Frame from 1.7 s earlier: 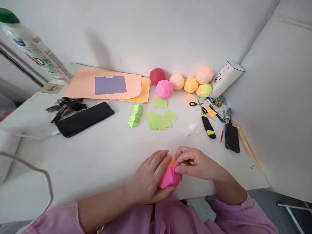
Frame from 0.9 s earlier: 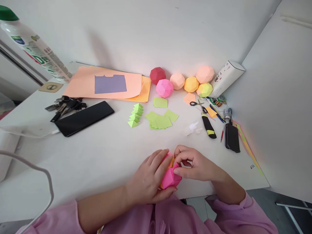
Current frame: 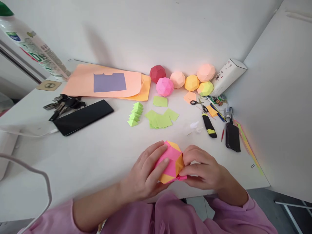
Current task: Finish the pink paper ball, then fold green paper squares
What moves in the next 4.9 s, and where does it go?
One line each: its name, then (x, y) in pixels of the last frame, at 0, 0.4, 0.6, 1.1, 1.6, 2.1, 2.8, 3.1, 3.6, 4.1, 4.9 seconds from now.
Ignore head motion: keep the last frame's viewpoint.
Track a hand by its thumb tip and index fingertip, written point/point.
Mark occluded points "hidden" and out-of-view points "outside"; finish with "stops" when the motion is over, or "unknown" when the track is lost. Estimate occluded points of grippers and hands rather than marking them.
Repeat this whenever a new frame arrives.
pink and yellow paper ball: (168, 162) (168, 163) (168, 163) (168, 163) (167, 161) (168, 158) (166, 156) (166, 156) (166, 158) (166, 162) (167, 164)
left hand: (171, 176)/(173, 160) (170, 173)/(174, 165) (170, 174)/(173, 165) (168, 173)/(172, 166) (165, 168)/(172, 164) (166, 164)/(174, 163) (167, 163)/(173, 158) (165, 163)/(173, 157) (167, 168)/(174, 153) (168, 175)/(171, 148) (171, 182)/(171, 147)
right hand: (182, 177)/(181, 178) (186, 178)/(185, 180) (186, 177)/(186, 180) (188, 176)/(185, 180) (188, 175)/(185, 180) (188, 170)/(185, 174) (186, 163)/(186, 169) (186, 163)/(185, 169) (184, 166)/(179, 168) (178, 166)/(177, 168) (178, 166)/(180, 169)

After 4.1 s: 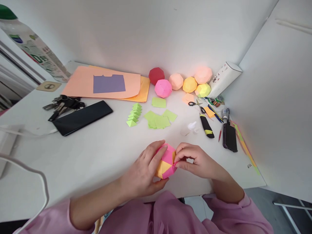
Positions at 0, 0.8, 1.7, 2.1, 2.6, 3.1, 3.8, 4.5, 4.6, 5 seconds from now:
pink and yellow paper ball: (163, 161) (165, 163) (161, 162) (164, 160) (167, 164) (162, 155) (160, 156) (158, 149) (157, 149) (156, 147)
left hand: (165, 174)/(169, 148) (169, 181)/(168, 147) (159, 158)/(163, 147) (165, 166)/(162, 144) (164, 171)/(167, 149) (162, 166)/(163, 143) (160, 162)/(162, 140) (165, 160)/(160, 133) (165, 160)/(161, 133) (163, 156)/(160, 133)
right hand: (175, 165)/(175, 166) (176, 165)/(177, 168) (176, 145)/(174, 145) (169, 147)/(162, 143) (171, 154)/(162, 145) (177, 147)/(163, 138) (218, 139)/(200, 139) (200, 107)/(197, 106) (201, 107)/(198, 106) (203, 107)/(200, 106)

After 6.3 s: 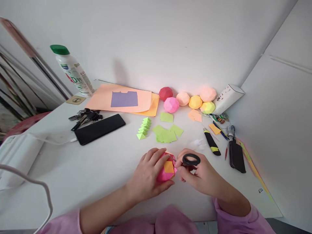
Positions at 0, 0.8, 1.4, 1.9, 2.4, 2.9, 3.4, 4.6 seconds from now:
pink and yellow paper ball: (164, 168) (164, 166) (166, 168) (166, 174) (168, 182) (166, 200) (165, 205) (164, 208)
black-handled scissors: (185, 162) (185, 159) (186, 162) (185, 162) (188, 164) (191, 182) (191, 183) (192, 194)
left hand: (172, 181)/(171, 156) (170, 177)/(172, 155) (170, 178)/(173, 156) (171, 180)/(174, 160) (171, 180)/(174, 165) (164, 189)/(177, 176) (165, 194)/(179, 183) (163, 203)/(179, 188)
right hand: (180, 167)/(178, 169) (180, 157)/(181, 158) (179, 159)/(181, 160) (178, 162)/(180, 162) (182, 168)/(180, 169) (203, 195)/(181, 193) (192, 185)/(185, 198) (208, 207)/(185, 206)

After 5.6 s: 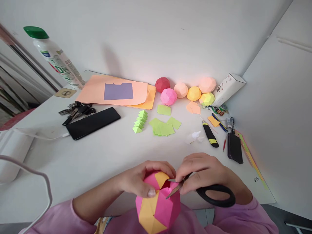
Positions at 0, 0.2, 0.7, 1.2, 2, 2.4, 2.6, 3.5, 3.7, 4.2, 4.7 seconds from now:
pink and yellow paper ball: (158, 201) (156, 203) (159, 199) (161, 191) (163, 193) (162, 190) (162, 190) (162, 189) (161, 190) (160, 199) (160, 195)
black-handled scissors: (191, 184) (194, 184) (204, 149) (176, 156) (173, 156) stops
left hand: (155, 201)/(174, 183) (149, 202)/(172, 183) (153, 210)/(175, 181) (160, 204)/(175, 172) (166, 204)/(175, 182) (165, 200)/(175, 179) (164, 201)/(175, 180) (164, 196)/(174, 174) (161, 192)/(173, 170) (158, 198)/(173, 178) (156, 200)/(174, 174)
right hand: (201, 191)/(182, 196) (217, 196)/(186, 199) (194, 151)/(187, 152) (182, 167)/(174, 165) (172, 188)/(172, 188) (172, 187)/(173, 185) (172, 188)/(174, 184) (168, 180)/(172, 178) (170, 175)/(170, 176) (169, 183)/(169, 186) (175, 194)/(168, 184)

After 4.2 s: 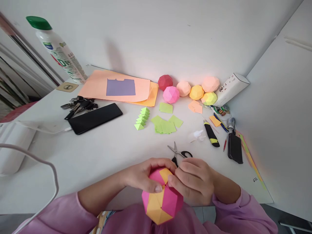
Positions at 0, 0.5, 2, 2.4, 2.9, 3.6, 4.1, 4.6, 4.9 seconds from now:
pink and yellow paper ball: (162, 195) (163, 191) (166, 159) (167, 159) (167, 160) (165, 158) (168, 160) (166, 154) (165, 152)
black-handled scissors: (177, 154) (177, 154) (177, 154) (177, 154) (177, 154) (177, 154) (185, 152) (178, 157) (178, 153)
left hand: (161, 195)/(176, 176) (159, 196)/(177, 171) (165, 161)/(171, 140) (164, 162)/(173, 142) (167, 163)/(171, 143) (170, 168)/(166, 138) (169, 177)/(174, 145) (169, 169)/(174, 142) (167, 165)/(171, 139)
right hand: (172, 180)/(171, 183) (178, 191)/(171, 181) (171, 155)/(164, 140) (171, 153)/(165, 138) (171, 153)/(164, 140) (169, 163)/(171, 148) (183, 158)/(181, 158) (178, 165)/(176, 161) (176, 167)/(171, 155)

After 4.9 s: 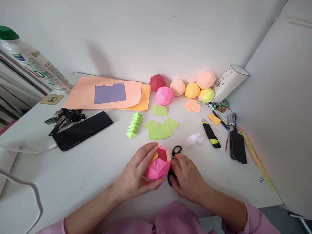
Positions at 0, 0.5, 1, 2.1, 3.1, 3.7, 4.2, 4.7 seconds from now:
pink and yellow paper ball: (157, 163) (159, 184) (158, 196) (160, 191) (160, 196) (161, 202) (159, 205) (158, 214)
black-handled scissors: (174, 162) (171, 158) (174, 158) (178, 149) (185, 160) (184, 168) (202, 183) (193, 193)
left hand: (162, 176)/(162, 149) (157, 201)/(164, 156) (146, 216)/(163, 168) (157, 214)/(169, 167) (159, 223)/(172, 170) (158, 229)/(175, 176) (156, 228)/(176, 178) (157, 233)/(177, 189)
right hand: (174, 175)/(168, 162) (177, 170)/(175, 168) (180, 160)/(178, 163) (181, 151)/(181, 150) (191, 161)/(195, 161) (185, 172)/(181, 167) (205, 189)/(197, 182) (193, 197)/(188, 196)

